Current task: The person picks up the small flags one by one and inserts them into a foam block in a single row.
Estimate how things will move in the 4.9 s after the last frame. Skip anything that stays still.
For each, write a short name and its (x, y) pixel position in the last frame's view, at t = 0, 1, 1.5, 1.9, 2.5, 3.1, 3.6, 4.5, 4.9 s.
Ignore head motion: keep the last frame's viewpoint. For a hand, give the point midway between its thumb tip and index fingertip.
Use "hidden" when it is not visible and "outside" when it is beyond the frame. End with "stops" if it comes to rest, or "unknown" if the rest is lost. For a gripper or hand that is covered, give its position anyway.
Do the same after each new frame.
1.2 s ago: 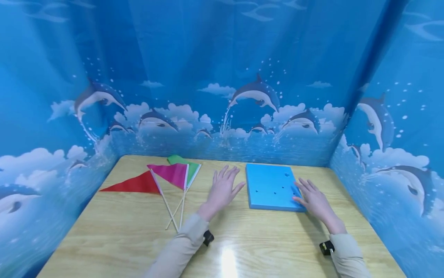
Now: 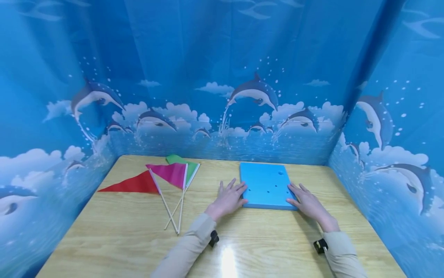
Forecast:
blue foam block: (268, 185) (243, 185) (234, 187) (230, 191) (227, 196) stops
pink flag on a stick: (178, 178) (178, 178) (178, 178) (178, 178) (178, 178) (178, 178) (178, 178) (181, 173) (178, 160)
right hand: (287, 192) (264, 193) (256, 196) (252, 200) (250, 207) unknown

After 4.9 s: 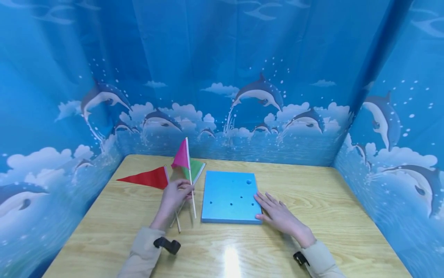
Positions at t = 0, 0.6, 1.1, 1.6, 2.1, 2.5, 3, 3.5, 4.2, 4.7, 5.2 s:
pink flag on a stick: (184, 159) (186, 142) (199, 133) (225, 129) (246, 146) (251, 152) (252, 159) (253, 159) (257, 158) stops
left hand: (192, 185) (199, 170) (211, 163) (236, 161) (253, 173) (255, 179) (255, 184) (256, 186) (257, 186) (246, 176) (203, 167)

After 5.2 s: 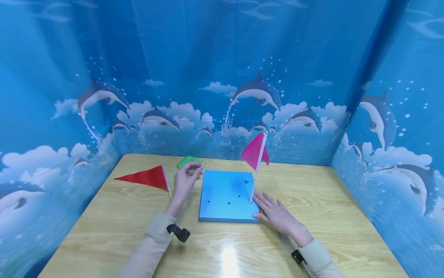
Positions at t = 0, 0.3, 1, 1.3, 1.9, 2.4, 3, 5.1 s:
red flag on a stick: (157, 178) (157, 178) (157, 178) (159, 176) (164, 175) (172, 157) (200, 141) (227, 157)
left hand: (201, 166) (179, 176) (170, 197) (167, 201) (168, 196) (173, 179) (208, 165) (230, 176)

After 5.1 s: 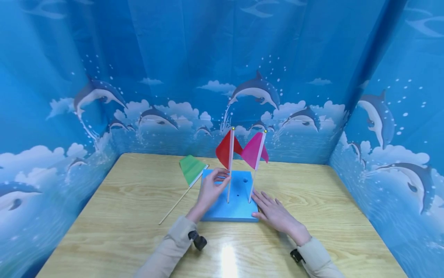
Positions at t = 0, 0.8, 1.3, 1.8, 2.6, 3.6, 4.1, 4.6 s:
green flag on a stick: (194, 170) (194, 170) (194, 170) (190, 170) (182, 164) (181, 145) (189, 137) (197, 143)
left hand: (229, 175) (190, 174) (183, 188) (182, 196) (180, 190) (186, 170) (198, 163) (205, 169)

